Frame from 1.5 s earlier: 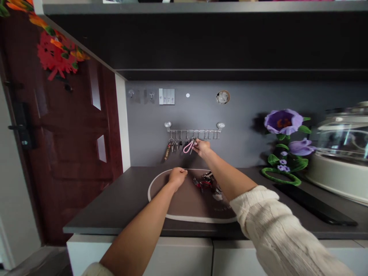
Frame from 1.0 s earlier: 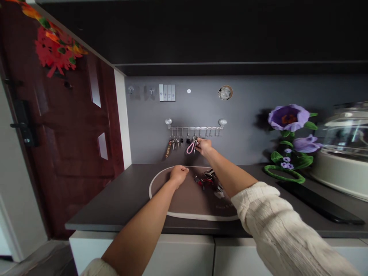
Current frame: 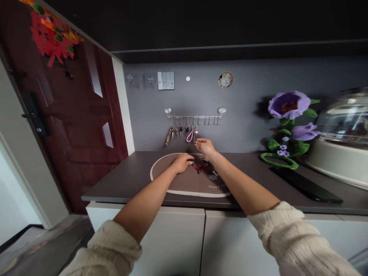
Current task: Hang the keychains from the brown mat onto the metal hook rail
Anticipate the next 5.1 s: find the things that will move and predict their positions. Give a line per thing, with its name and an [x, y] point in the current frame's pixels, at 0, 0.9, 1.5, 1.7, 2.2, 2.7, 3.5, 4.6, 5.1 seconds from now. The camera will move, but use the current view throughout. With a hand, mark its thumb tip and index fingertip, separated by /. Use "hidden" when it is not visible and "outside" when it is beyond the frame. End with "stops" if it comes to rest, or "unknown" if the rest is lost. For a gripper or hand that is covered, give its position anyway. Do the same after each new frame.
small silver key set: [194, 165] [191, 163] [191, 157] [190, 155] [191, 155] [193, 152] [198, 147] [199, 131] [199, 132]
left hand: [193, 162]/[196, 160] [190, 159]/[190, 159] [190, 152]/[189, 153] [189, 151]/[188, 151] [190, 150]/[190, 150] [192, 151]/[192, 149] [193, 152]/[193, 152] stops
right hand: [196, 143]/[196, 140] [198, 154]/[196, 153] [195, 155]/[193, 153] [193, 154]/[192, 153] [191, 152]/[191, 151] [194, 149]/[193, 150] [200, 141]/[199, 143] [201, 126]/[200, 126] [202, 127]/[201, 127]

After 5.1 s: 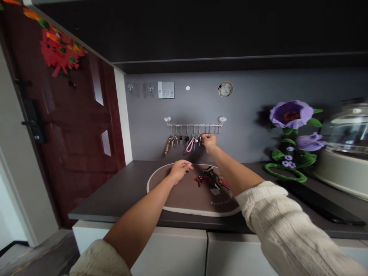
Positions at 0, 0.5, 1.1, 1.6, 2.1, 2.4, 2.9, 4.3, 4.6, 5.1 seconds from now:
keys with bright red tag: [198, 180] [198, 180] [198, 180] [199, 181] [197, 178] [195, 177] [195, 172] [200, 166] [202, 161] [207, 147]
left hand: [192, 164]/[192, 165] [195, 168]/[194, 167] [201, 174]/[199, 175] [200, 179]/[199, 181] [198, 175]/[197, 175] [196, 172]/[195, 172] [194, 166]/[193, 166] [196, 163]/[194, 160] [197, 162]/[196, 160] [197, 152]/[198, 153]
right hand: [202, 135]/[201, 136] [203, 139]/[202, 139] [205, 161]/[203, 161] [205, 165]/[203, 165] [205, 165]/[203, 165] [204, 165]/[202, 165] [198, 171]/[197, 170] [202, 158]/[202, 158] [205, 153]/[204, 153] [207, 138]/[207, 139]

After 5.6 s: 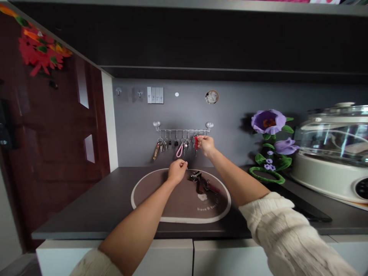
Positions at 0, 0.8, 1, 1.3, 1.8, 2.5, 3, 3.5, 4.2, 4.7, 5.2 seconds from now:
black-headed key set: [194, 176] [194, 176] [194, 176] [194, 176] [194, 176] [193, 176] [190, 176] [192, 172] [191, 170] [192, 168] [196, 164]
left hand: [187, 162]/[187, 167] [185, 162]/[186, 166] [185, 162]/[186, 167] [186, 163]/[186, 167] [187, 168]/[187, 170] [192, 174]/[190, 177] [189, 171]/[190, 172] [189, 166]/[189, 166] [190, 162]/[190, 161] stops
right hand: [197, 138]/[197, 137] [196, 139]/[196, 138] [196, 140]/[195, 140] [195, 141]/[195, 142] [195, 147]/[195, 146] [197, 169]/[196, 168] [196, 170]/[195, 169] [195, 169]/[194, 167] [193, 165]/[192, 164] [195, 162]/[193, 163] [200, 157]/[199, 158]

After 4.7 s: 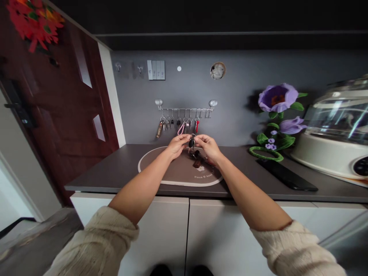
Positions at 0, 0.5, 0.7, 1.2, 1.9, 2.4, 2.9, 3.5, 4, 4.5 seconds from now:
black-headed key set: [192, 143] [196, 139] [200, 135] [203, 125] [201, 125] stops
left hand: [191, 136]/[191, 136] [190, 138]/[190, 137] [191, 140]/[191, 139] [194, 142]/[194, 143] [194, 143]/[194, 144] [192, 142]/[192, 143] [192, 143]/[192, 143] [190, 155]/[193, 153] [191, 152]/[191, 151] [190, 144]/[188, 145]
right hand: [196, 138]/[194, 139] [200, 134]/[200, 135] [203, 129]/[203, 130] [205, 121]/[206, 122] [204, 121]/[205, 121] [204, 123]/[203, 122] [204, 126]/[204, 125] [198, 145]/[197, 145] stops

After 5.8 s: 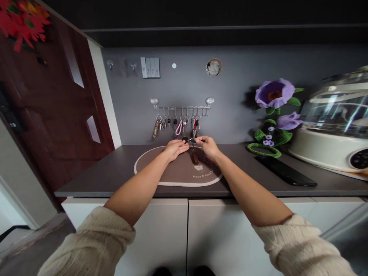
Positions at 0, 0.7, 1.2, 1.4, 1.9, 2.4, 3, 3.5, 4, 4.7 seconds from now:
keychain with brown leather fob: [193, 152] [195, 150] [194, 151] [195, 150] [198, 138] [207, 127] [203, 126] stops
left hand: [186, 142]/[184, 141] [188, 140]/[187, 142] [189, 140]/[189, 137] [192, 141]/[192, 139] [193, 141]/[193, 139] [192, 140]/[191, 141] [195, 141]/[194, 143] [194, 141]/[194, 142] [193, 141]/[193, 142] [197, 148]/[196, 149]
right hand: [195, 140]/[195, 141] [201, 136]/[199, 137] [198, 137]/[197, 139] [198, 136]/[198, 138] [202, 126]/[202, 128] [209, 115]/[208, 115] [208, 114]/[206, 114] [208, 115]/[208, 114] [206, 117]/[207, 117] [205, 138]/[206, 139]

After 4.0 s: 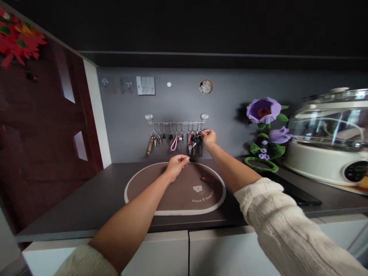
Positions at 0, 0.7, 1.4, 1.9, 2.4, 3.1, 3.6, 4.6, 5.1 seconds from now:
dark red strap keychain: [208, 179] [208, 179] [206, 179] [203, 175] [202, 172] [198, 164] [206, 144] [206, 135] [206, 137]
left hand: [190, 158]/[189, 159] [194, 165]/[193, 166] [195, 171]/[194, 170] [197, 169]/[197, 168] [199, 165]/[198, 167] [196, 159]/[195, 157] [192, 158]/[192, 158] [189, 158]/[190, 160] [189, 158]/[189, 159]
right hand: [201, 132]/[201, 131] [201, 155]/[203, 155] [200, 174]/[203, 176] [199, 168]/[201, 171] [200, 164]/[201, 166] [200, 158]/[200, 160] [207, 137]/[207, 140] [205, 133]/[203, 131] [205, 134]/[204, 135]

